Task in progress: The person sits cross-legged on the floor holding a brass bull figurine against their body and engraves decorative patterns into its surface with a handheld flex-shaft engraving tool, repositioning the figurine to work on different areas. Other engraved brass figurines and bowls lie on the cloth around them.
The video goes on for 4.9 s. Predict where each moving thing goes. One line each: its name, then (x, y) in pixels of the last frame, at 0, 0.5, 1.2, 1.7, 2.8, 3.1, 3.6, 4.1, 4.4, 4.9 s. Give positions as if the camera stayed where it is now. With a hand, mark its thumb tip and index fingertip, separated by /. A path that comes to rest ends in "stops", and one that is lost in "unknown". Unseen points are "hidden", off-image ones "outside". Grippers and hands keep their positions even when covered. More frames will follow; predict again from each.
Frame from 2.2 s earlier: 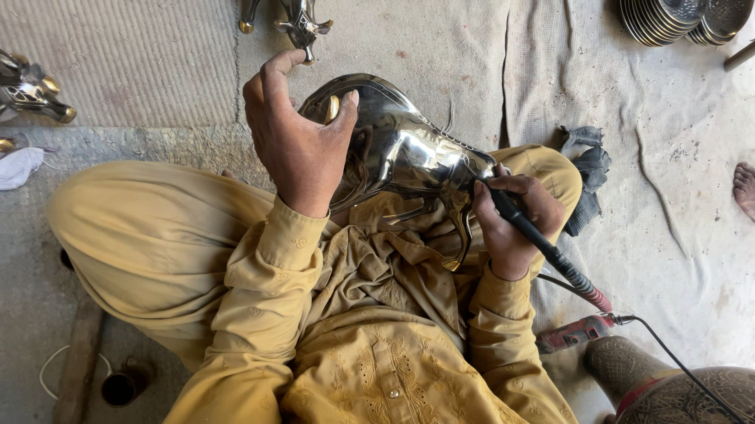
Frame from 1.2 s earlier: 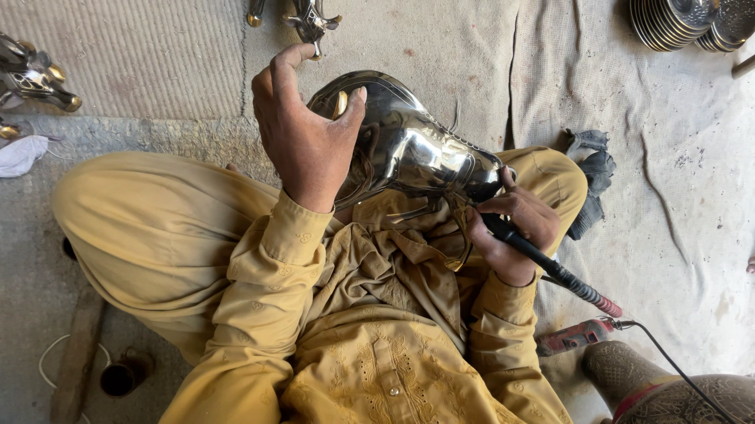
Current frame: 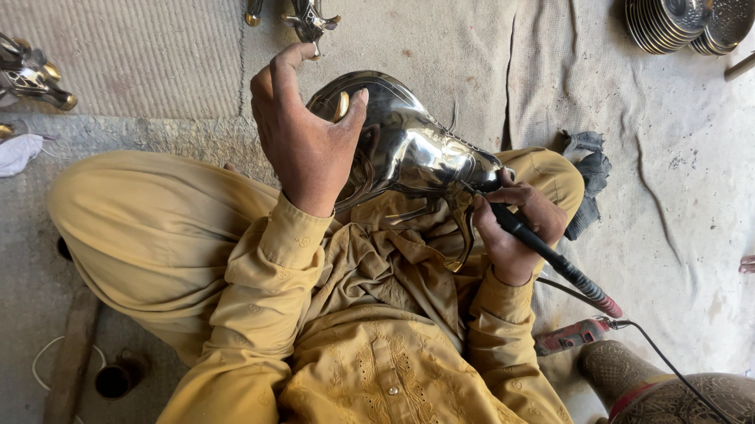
black flex-shaft engraving handpiece: (532, 240) (529, 232) (530, 236) (532, 241) (526, 244) (525, 244) (529, 245) (520, 251) (522, 252) (543, 247)
right hand: (482, 194)/(491, 197) (482, 181)/(495, 180) (487, 187)/(495, 191) (483, 193)/(492, 196) (477, 200)/(486, 198) (472, 202)/(482, 200) (479, 201)/(491, 202) (466, 210)/(474, 209) (468, 211)/(474, 212) (507, 194)/(518, 201)

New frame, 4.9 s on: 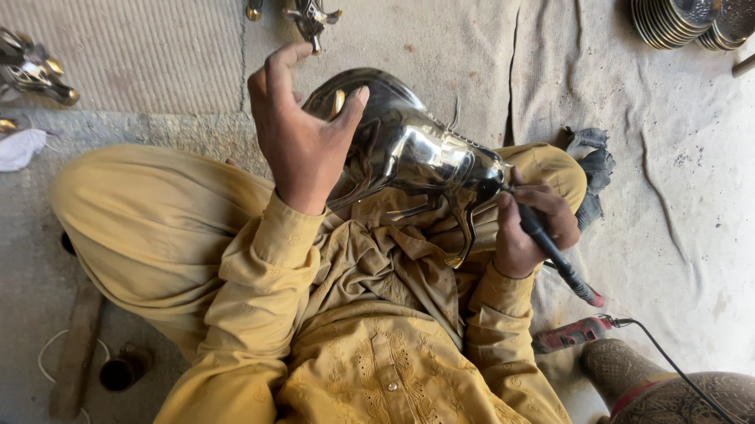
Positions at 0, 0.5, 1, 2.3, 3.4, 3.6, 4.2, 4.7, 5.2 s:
brass bull figurine: (408, 147) (380, 207) (368, 244) (423, 158) (394, 163) stops
black flex-shaft engraving handpiece: (545, 241) (539, 233) (533, 247) (576, 270) (496, 232) (496, 232) (493, 230) (494, 233) (491, 239)
left hand: (362, 91)/(308, 53) (270, 186)/(255, 180) (264, 232)/(239, 220) (340, 103)/(393, 68) (321, 137)/(378, 96) stops
right hand: (508, 189)/(520, 195) (512, 178)/(519, 185) (499, 198)/(507, 203) (551, 224)/(569, 230) (449, 186)/(462, 188) (447, 187)/(459, 187) (445, 187)/(458, 187) (447, 193)/(458, 193) (445, 205)/(454, 206)

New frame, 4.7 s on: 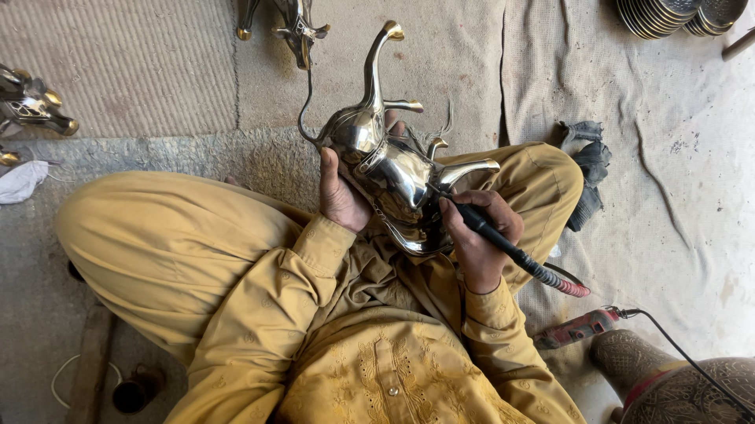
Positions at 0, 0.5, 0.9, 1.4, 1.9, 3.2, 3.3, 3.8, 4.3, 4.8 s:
brass bull figurine: (394, 175) (396, 175) (395, 174) (393, 173) (396, 171) (354, 241) stops
black flex-shaft engraving handpiece: (495, 238) (493, 244) (485, 258) (467, 265) (481, 265) (403, 274) (403, 271) (398, 276) (397, 293) (399, 300)
left hand: (319, 151)/(372, 108) (322, 151)/(376, 110) (319, 148)/(373, 110) (315, 146)/(370, 110) (337, 149)/(374, 112) (416, 185)/(436, 184) (417, 182)/(438, 189) (418, 187)/(439, 184) (416, 187)/(438, 182) (414, 187)/(434, 189)
right hand: (446, 201)/(457, 200) (446, 213)/(455, 214) (435, 226)/(442, 227) (415, 235)/(423, 235) (430, 231)/(439, 230) (349, 257)/(355, 249) (349, 252)/(355, 246) (343, 265)/(349, 255) (341, 289)/(342, 281) (345, 301)/(345, 292)

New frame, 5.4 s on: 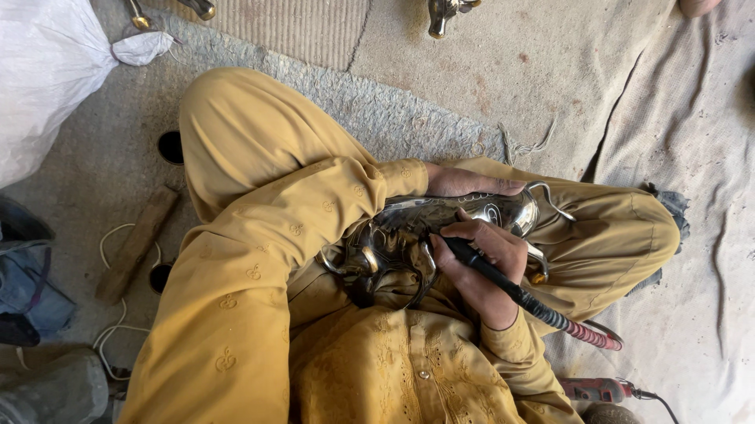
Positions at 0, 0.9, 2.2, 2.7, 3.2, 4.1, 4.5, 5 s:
brass bull figurine: (427, 224) (427, 224) (426, 223) (426, 224) (426, 225) (432, 220) (432, 220) (446, 205)
black flex-shaft engraving handpiece: (488, 272) (481, 267) (467, 278) (463, 285) (462, 291) (566, 269) (569, 265) (585, 272)
left hand: (517, 191)/(529, 196) (516, 192)/(530, 190) (515, 187)/(528, 196) (514, 186)/(521, 202) (512, 188)/(529, 190) (467, 169)/(450, 168) (373, 208)/(346, 210) (400, 230)/(382, 217)
right hand: (436, 239)/(447, 235) (432, 229)/(442, 222) (418, 245)/(425, 239) (412, 256)/(418, 252) (410, 270)/(413, 262) (502, 254)/(513, 249) (502, 260)/(511, 253) (522, 252)/(534, 247)

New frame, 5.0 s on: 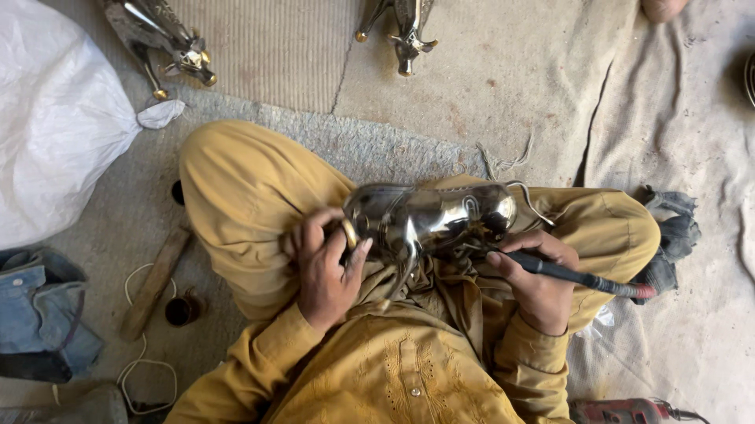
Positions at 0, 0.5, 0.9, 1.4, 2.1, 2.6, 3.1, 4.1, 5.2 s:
brass bull figurine: (422, 220) (452, 169) (446, 168) (436, 163) (436, 164) (438, 160) (442, 156) (450, 159) (451, 159)
black flex-shaft engraving handpiece: (554, 271) (547, 276) (510, 219) (509, 184) (507, 188) (504, 198) (500, 206) (493, 222) (490, 232)
left hand: (370, 243)/(355, 234) (389, 139)/(372, 101) (377, 156)/(378, 129) (382, 153)/(377, 145) stops
right hand: (493, 257)/(504, 251) (499, 240)/(510, 239) (462, 185)/(473, 180) (460, 151)/(469, 145) (455, 160)/(465, 155) (452, 172)/(462, 165) (446, 181)/(456, 178) (443, 188)/(453, 185) (446, 206)/(450, 200)

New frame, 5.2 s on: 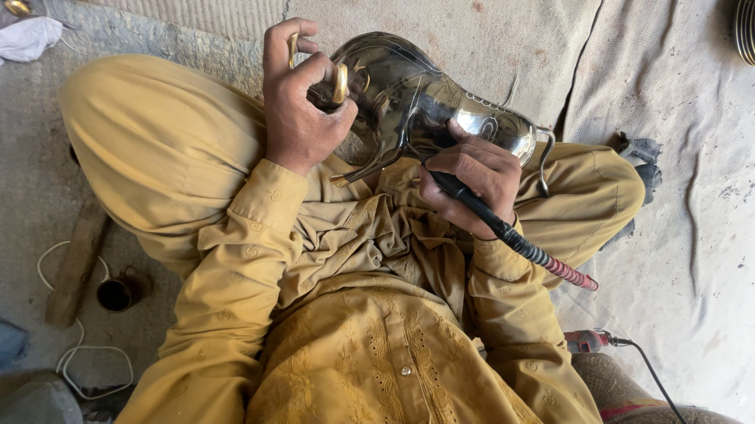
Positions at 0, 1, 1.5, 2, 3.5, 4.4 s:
brass bull figurine: (427, 106) (404, 100) stops
black flex-shaft engraving handpiece: (475, 205) (462, 183) (474, 181) (484, 169) (447, 180) (461, 187)
left hand: (344, 95)/(330, 93) (355, 105)/(341, 95) (357, 112)/(343, 100) stops
right hand: (425, 173)/(431, 167) (414, 133)/(432, 133) (431, 123)/(447, 127) (437, 117)/(454, 119) (394, 138)/(409, 135) (402, 152)/(413, 154)

